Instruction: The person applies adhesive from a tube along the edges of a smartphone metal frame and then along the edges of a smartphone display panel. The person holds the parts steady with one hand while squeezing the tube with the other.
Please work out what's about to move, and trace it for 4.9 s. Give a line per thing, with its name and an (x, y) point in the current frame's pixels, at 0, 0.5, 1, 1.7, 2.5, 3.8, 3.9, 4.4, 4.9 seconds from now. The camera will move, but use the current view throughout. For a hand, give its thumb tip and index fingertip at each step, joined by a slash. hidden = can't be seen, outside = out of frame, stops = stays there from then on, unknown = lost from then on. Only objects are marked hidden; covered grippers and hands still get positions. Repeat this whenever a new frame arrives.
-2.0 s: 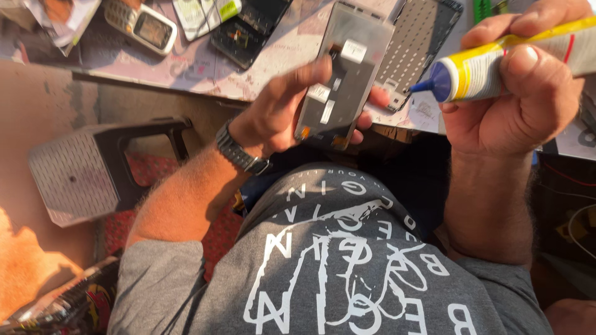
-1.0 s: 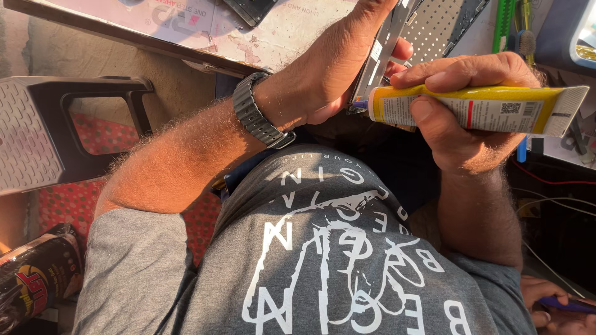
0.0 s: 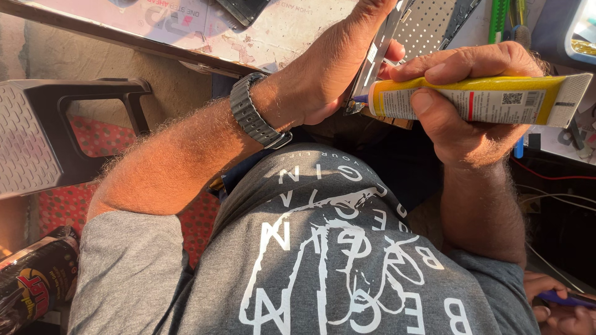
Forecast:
smartphone display panel: (383, 45) (390, 55) (416, 72) (434, 95) (437, 83) (441, 89) (441, 89) (441, 89) (439, 95)
yellow adhesive tube with blue nozzle: (475, 100) (481, 104) (511, 113) (512, 129) (517, 115) (549, 104) (552, 102) (558, 93) (558, 92)
left hand: (367, 7)/outside (379, 9)/(431, 11) (399, 10)/(449, 35) (433, 32)/(491, 57) (420, 35)/(480, 36) (427, 28)/(474, 82) (425, 31)/(473, 83) (420, 38)/(467, 94) (425, 38)/(463, 97)
right hand: (424, 86)/(440, 71) (435, 94)/(453, 77) (467, 106)/(489, 86) (477, 116)/(493, 101) (484, 102)/(499, 86) (505, 91)/(523, 78) (507, 89)/(525, 76) (511, 84)/(530, 70) (511, 81)/(531, 70)

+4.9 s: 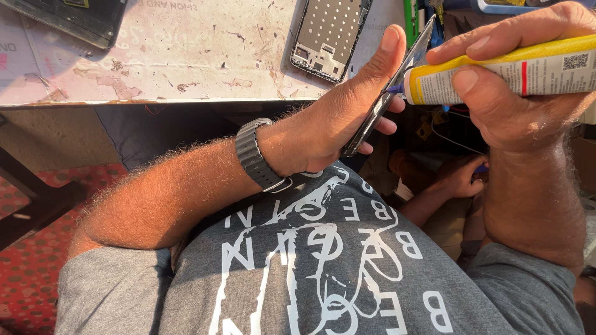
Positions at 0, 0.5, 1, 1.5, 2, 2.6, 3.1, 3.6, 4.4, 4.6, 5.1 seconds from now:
smartphone display panel: (391, 87) (389, 91) (390, 87) (390, 89) (388, 89) (387, 93) (387, 92) (389, 89) (399, 62) (376, 26) (367, 17)
yellow adhesive tube with blue nozzle: (512, 74) (516, 70) (527, 57) (538, 45) (541, 39) (554, 25) (567, 13) outside (536, 84) (527, 102) (480, 151)
left hand: (376, 43)/(405, 73) (373, 58)/(401, 80) (377, 53)/(401, 84) (378, 50)/(403, 91) (378, 50)/(398, 87) (383, 56)/(398, 88) (392, 41)/(398, 88) (391, 40)/(399, 93) (364, 2)/(415, 61) outside outside
right hand: (463, 65)/(482, 51) (469, 63)/(490, 42) (479, 53)/(505, 28) (489, 39)/(511, 23) (492, 35)/(513, 25) (503, 21)/(531, 3) (512, 11)/outside (524, 0)/outside (581, 9)/outside (495, 83)/(526, 70) (455, 136)/(488, 123)

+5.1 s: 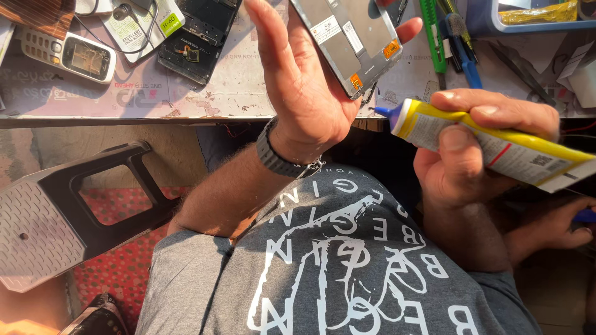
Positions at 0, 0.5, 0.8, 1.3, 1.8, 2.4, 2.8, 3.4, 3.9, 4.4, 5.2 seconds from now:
smartphone display panel: (343, 33) (340, 36) (338, 35) (335, 37) (333, 37) (332, 36) (332, 35) (333, 32) (332, 25) stops
yellow adhesive tube with blue nozzle: (492, 147) (472, 131) (476, 129) (473, 129) (473, 131) (476, 129) (483, 123) (488, 114) (482, 116) (499, 105) (508, 106)
left hand: (248, 27)/outside (244, 32)/(334, 9) (242, 35)/(333, 9) (243, 48)/(327, 8) (244, 55)/(326, 13) (243, 58)/(326, 15) (242, 59)/(324, 14) (244, 56)/(327, 7) (242, 48)/(326, 3) (239, 48)/(332, 1) (240, 51)/(338, 2)
right hand: (464, 134)/(494, 116) (436, 115)/(473, 97) (437, 112)/(474, 94) (436, 109)/(473, 92) (436, 110)/(471, 96) (441, 105)/(477, 91) (442, 105)/(475, 92) (449, 93)/(482, 81) (440, 96)/(474, 81) (459, 86)/(494, 71) (465, 86)/(501, 74)

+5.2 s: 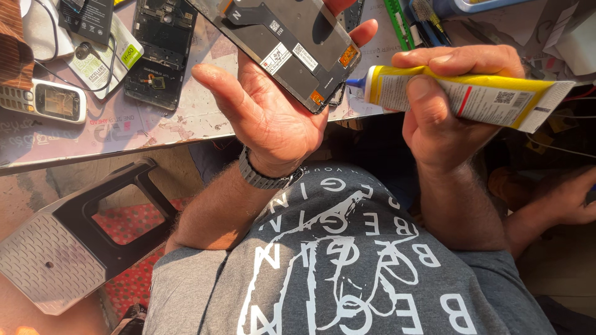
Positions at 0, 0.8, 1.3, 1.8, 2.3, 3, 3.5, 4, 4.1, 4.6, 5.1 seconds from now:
smartphone display panel: (279, 39) (281, 37) (282, 34) (284, 33) (284, 32) (283, 31) (281, 27) (284, 26) (286, 26) (285, 25) (290, 28)
yellow adhesive tube with blue nozzle: (464, 96) (466, 98) (474, 90) (471, 94) (481, 88) (489, 84) (493, 78) (485, 87) (483, 87) (489, 84) (456, 108)
left hand: (192, 80)/(277, 19) (194, 78)/(279, 17) (193, 71)/(287, 13) (194, 73)/(290, 11) (195, 76)/(290, 6) (194, 80)/(291, 3) (194, 76)/outside (194, 68)/outside (196, 68)/outside (196, 67)/outside (204, 67)/(299, 7)
right hand: (421, 80)/(452, 65) (423, 83)/(452, 69) (431, 72)/(465, 57) (436, 71)/(469, 56) (437, 70)/(470, 55) (449, 62)/(485, 48) (455, 56)/(491, 41) (449, 62)/(484, 47) (447, 64)/(483, 50) (449, 68)/(479, 53) (424, 87)/(456, 71)

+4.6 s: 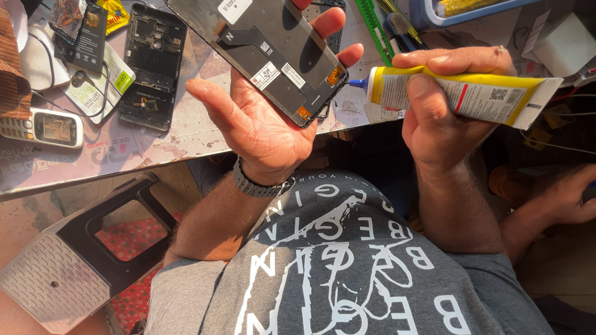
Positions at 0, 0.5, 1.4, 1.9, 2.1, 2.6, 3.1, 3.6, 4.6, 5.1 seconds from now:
smartphone display panel: (264, 51) (269, 53) (275, 60) (271, 59) (256, 59) (203, 87) (239, 116) (230, 99) (227, 96) (233, 100)
yellow adhesive tube with blue nozzle: (460, 95) (432, 118) (414, 130) (431, 115) (476, 75) (440, 74) (388, 101) (372, 16) outside outside
left hand: (183, 95)/(273, 24) (192, 93)/(277, 33) (197, 87)/(273, 42) (192, 85)/(270, 39) (180, 88)/(258, 28) (138, 102)/(217, 53) (192, 83)/(222, 75) (234, 100)/(225, 64) (233, 91)/(228, 61) (238, 98)/(232, 62)
right hand: (423, 80)/(448, 67) (401, 99)/(429, 84) (376, 117)/(408, 100) (406, 98)/(431, 85) (460, 81)/(460, 56) (449, 86)/(439, 65) (400, 93)/(389, 77) (342, 35)/(354, 1) outside (306, 1)/outside

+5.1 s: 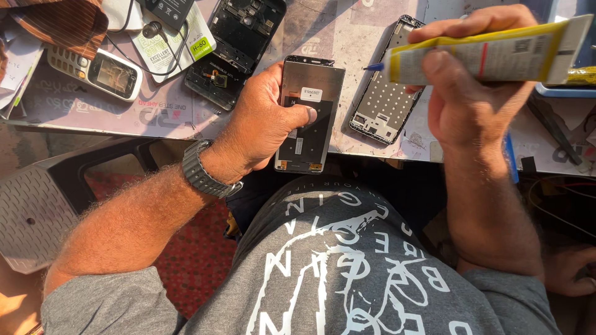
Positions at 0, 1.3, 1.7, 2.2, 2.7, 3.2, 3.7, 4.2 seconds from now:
yellow adhesive tube with blue nozzle: (482, 58) (421, 67) (421, 70) (421, 72) (428, 76) (428, 76) (426, 75) (432, 77)
right hand: (436, 54)/(471, 30) (383, 54)/(409, 41) (384, 55)/(406, 40) (385, 56)/(406, 42) (388, 59)/(408, 46) stops

